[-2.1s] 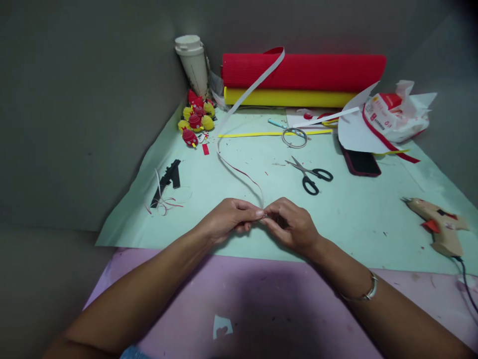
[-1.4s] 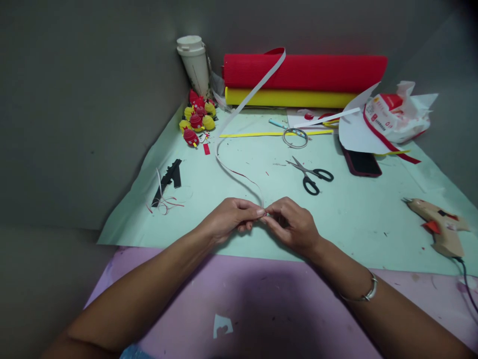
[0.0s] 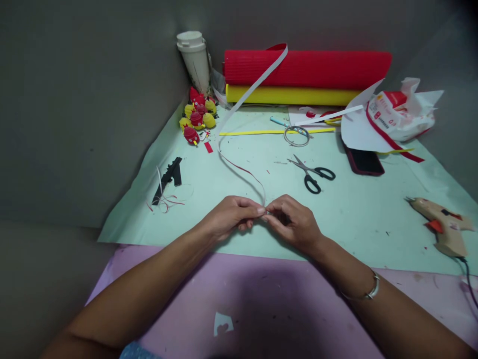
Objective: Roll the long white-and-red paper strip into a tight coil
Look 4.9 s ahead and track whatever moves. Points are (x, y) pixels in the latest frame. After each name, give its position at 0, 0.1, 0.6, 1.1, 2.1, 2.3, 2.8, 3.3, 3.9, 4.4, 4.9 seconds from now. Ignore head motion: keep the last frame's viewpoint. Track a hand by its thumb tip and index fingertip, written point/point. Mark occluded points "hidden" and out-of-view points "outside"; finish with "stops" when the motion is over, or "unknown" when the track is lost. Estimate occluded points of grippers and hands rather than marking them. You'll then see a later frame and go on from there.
left hand: (267, 211)/(265, 215) (267, 211)/(265, 215) (268, 213)/(264, 218) (268, 210)/(265, 215) (268, 211)/(265, 216) (268, 211)/(266, 215) (267, 211)/(266, 216) (266, 214)/(262, 221) (275, 197)/(269, 206) (272, 193)/(269, 201) (269, 192)/(267, 202)
right hand: (266, 216)/(268, 215) (266, 217)/(268, 216) (267, 219)/(267, 217) (266, 215)/(269, 215) (265, 219)/(268, 215) (266, 215)/(269, 215) (266, 217)/(268, 216) (265, 222)/(265, 219) (271, 206)/(273, 202) (271, 202)/(273, 199) (271, 202)/(269, 199)

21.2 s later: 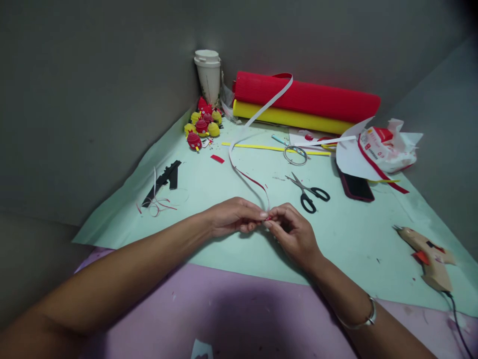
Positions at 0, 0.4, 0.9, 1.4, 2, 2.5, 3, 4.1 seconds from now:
long white-and-red paper strip: (229, 154) (228, 155) (226, 152) (225, 150) (223, 151) (219, 149) (216, 150) (214, 152)
left hand: (271, 217)/(266, 224) (270, 216)/(264, 222) (269, 217)/(262, 223) (266, 217)/(260, 221) stops
right hand: (267, 223)/(267, 219) (266, 223)/(268, 217) (265, 222)/(264, 219) (263, 221)/(262, 221) (262, 221)/(260, 220) (261, 223)/(260, 223) stops

